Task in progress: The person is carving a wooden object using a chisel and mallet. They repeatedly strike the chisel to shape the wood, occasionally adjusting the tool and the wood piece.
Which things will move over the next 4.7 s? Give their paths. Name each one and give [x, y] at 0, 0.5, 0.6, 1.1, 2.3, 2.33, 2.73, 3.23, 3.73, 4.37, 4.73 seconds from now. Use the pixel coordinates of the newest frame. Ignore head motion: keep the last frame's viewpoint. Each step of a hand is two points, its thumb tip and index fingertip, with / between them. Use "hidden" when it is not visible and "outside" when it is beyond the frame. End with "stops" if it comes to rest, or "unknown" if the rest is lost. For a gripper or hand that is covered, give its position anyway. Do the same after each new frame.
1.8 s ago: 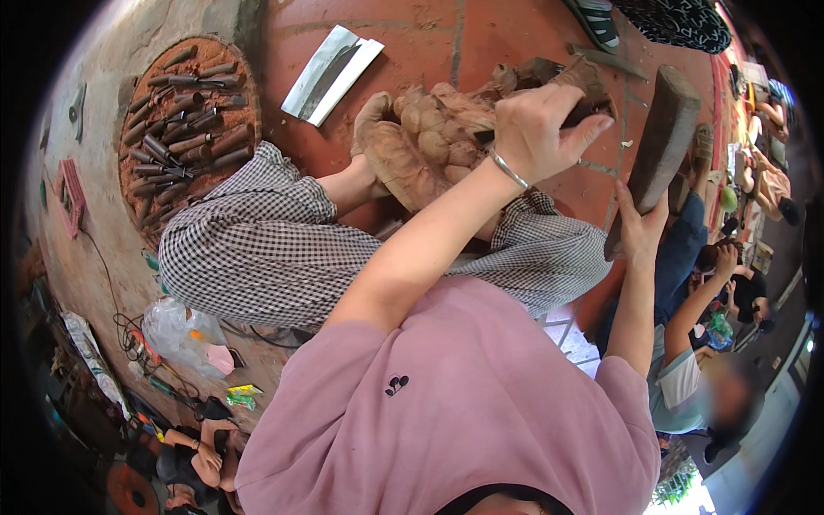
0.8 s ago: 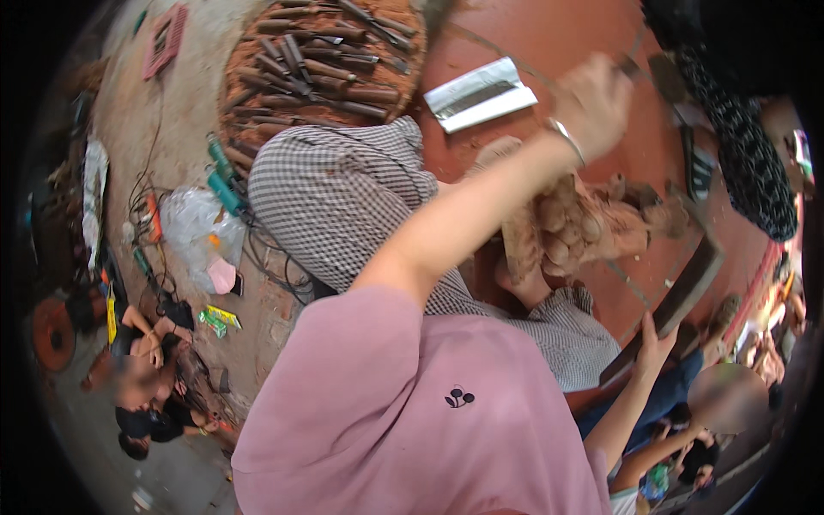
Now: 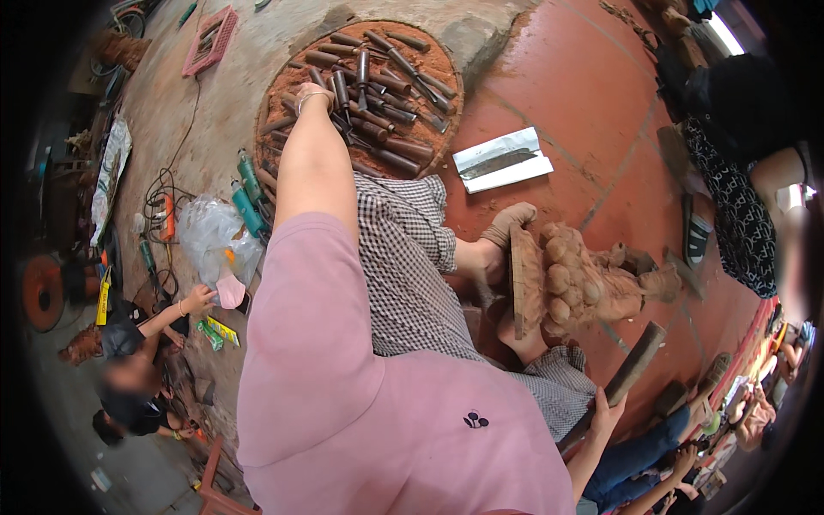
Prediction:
long wooden mallet: [623, 377] [627, 384] [640, 386] [685, 380] [705, 362] [703, 353] [707, 361] [718, 372] [707, 371] [700, 378] [699, 379]
wide-blade wooden-handled chisel: hidden hidden [656, 224] [638, 300] [645, 294] [645, 294] [641, 293] [644, 301] [640, 306] [634, 310] [632, 306]
left hand: [328, 91]/[310, 97] [566, 89]/[567, 77] [651, 244]/[656, 225] [684, 320]/[664, 309] [691, 306]/[675, 290] [690, 306]/[675, 289] [686, 304]/[670, 289] [686, 320]/[673, 300] [678, 330]/[668, 306] [669, 327]/[661, 304] [663, 324]/[656, 306]
right hand: [600, 389]/[612, 381] [609, 383]/[620, 378] [619, 388]/[631, 382] [658, 384]/[669, 380] [674, 368]/[693, 361] [675, 367]/[693, 360] [676, 367]/[688, 366] [682, 372]/[693, 370] [671, 373]/[692, 367] stops

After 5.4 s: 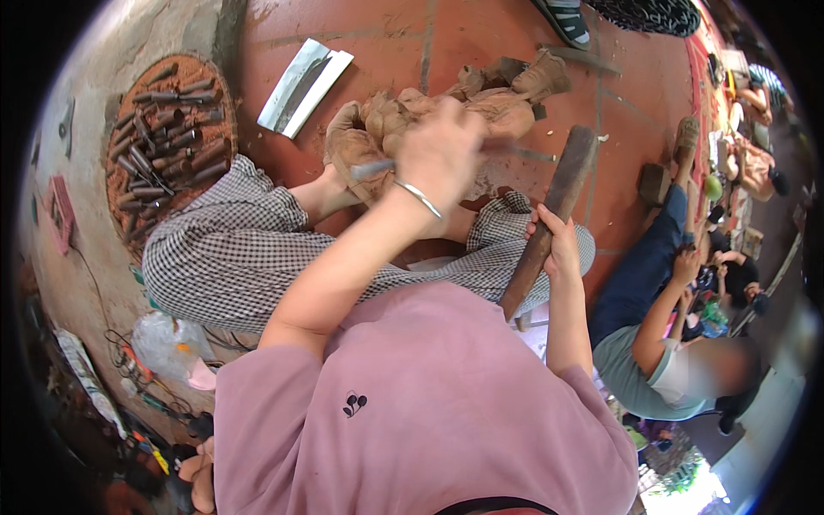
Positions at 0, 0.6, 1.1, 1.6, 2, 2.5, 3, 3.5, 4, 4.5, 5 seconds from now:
long wooden mallet: [551, 219] [509, 227] [508, 227] [524, 215] [519, 221] [527, 222] [527, 215] [527, 214] [519, 219] [562, 198] [541, 68]
carved wooden statue: [457, 124] [436, 142] [430, 142] [433, 148] [444, 145] stops
wide-blade wooden-handled chisel: [431, 154] [387, 123] [376, 89] [366, 88] [156, 104] hidden hidden hidden hidden hidden hidden
narrow dark-handled chisel: hidden hidden hidden hidden hidden hidden hidden [150, 176] [147, 92] [394, 80] [412, 90]
left hand: [484, 155]/[467, 132] [446, 139]/[424, 107] [388, 70]/[394, 60] [359, 68]/[352, 55] [143, 105]/[141, 101] [150, 176]/[142, 167] [156, 168]/[154, 169] [169, 166]/[163, 170] [174, 90]/[173, 86] [431, 113]/[412, 99] [445, 119]/[433, 109]
right hand: [541, 205]/[542, 195] [510, 197]/[506, 204] [509, 196]/[504, 203] [523, 188]/[520, 192] [519, 192]/[513, 198] [528, 192]/[520, 198] [526, 189]/[520, 198] [527, 189]/[520, 197] [518, 188]/[511, 197] [553, 178]/[555, 179] [547, 122]/[559, 34]

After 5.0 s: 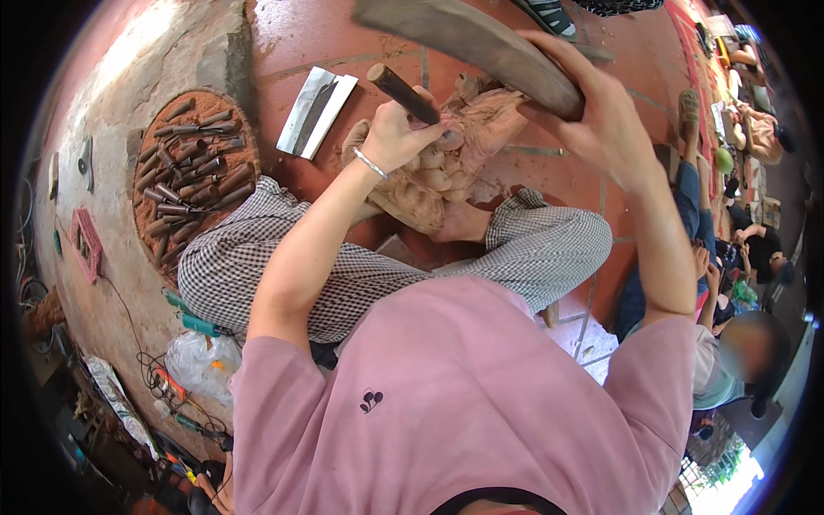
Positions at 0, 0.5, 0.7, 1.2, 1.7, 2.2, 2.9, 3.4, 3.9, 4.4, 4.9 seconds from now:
long wooden mallet: [515, 62] [529, 67] [512, 59] [538, 68] [532, 60] [522, 63] [542, 71] [548, 79] [548, 71] [565, 84] [556, 92]
narrow dark-handled chisel: [415, 102] [420, 114] [417, 110] [422, 112] [421, 111] [425, 110] [429, 113] [435, 120] [435, 112] [441, 118] [435, 123]
right hand: [531, 110]/[523, 29] [548, 68]/[489, 16] [537, 60]/[474, 5] [550, 76]/[507, 15] [554, 73]/[496, 9] [565, 87]/[511, 12] [576, 95]/[523, 24] [590, 101]/[539, 26] [582, 89]/[522, 22] [590, 117]/[554, 42] [566, 122]/[568, 64]

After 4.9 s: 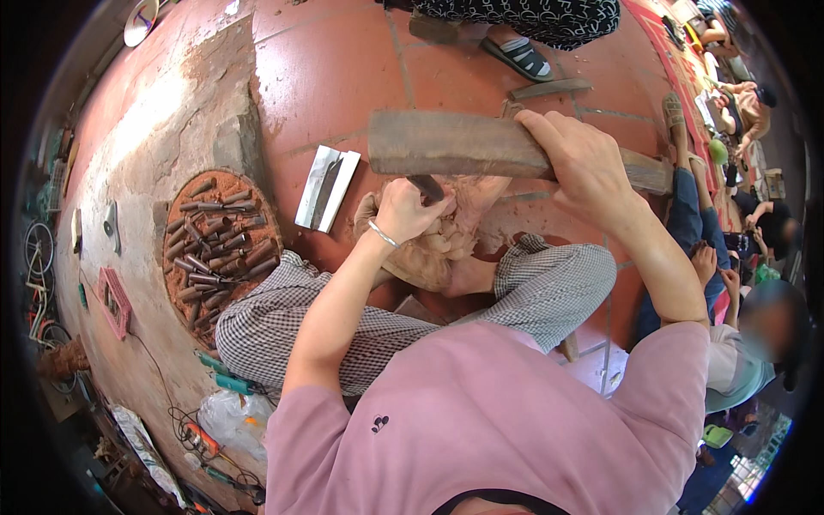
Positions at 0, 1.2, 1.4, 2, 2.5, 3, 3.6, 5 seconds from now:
long wooden mallet: [521, 148] [533, 161] [534, 168] [536, 160] [538, 172] [534, 151] [546, 172] [532, 161]
narrow dark-handled chisel: [430, 191] [435, 197] [436, 200] [423, 188] [437, 205] [427, 188] [391, 167] [411, 167]
left hand: [446, 200]/[437, 194] [445, 203]/[439, 193] [449, 202]/[442, 193] [443, 202]/[436, 192] [453, 203]/[444, 192] [445, 202]/[435, 197] [425, 177]/[413, 165] [434, 190]/[426, 180]
right hand: [537, 173]/[526, 120] [557, 185]/[540, 132] [563, 187]/[542, 136] [556, 190]/[546, 137] [561, 185]/[542, 136] [552, 188]/[553, 127] [569, 196]/[559, 152] [536, 208]/[542, 174]

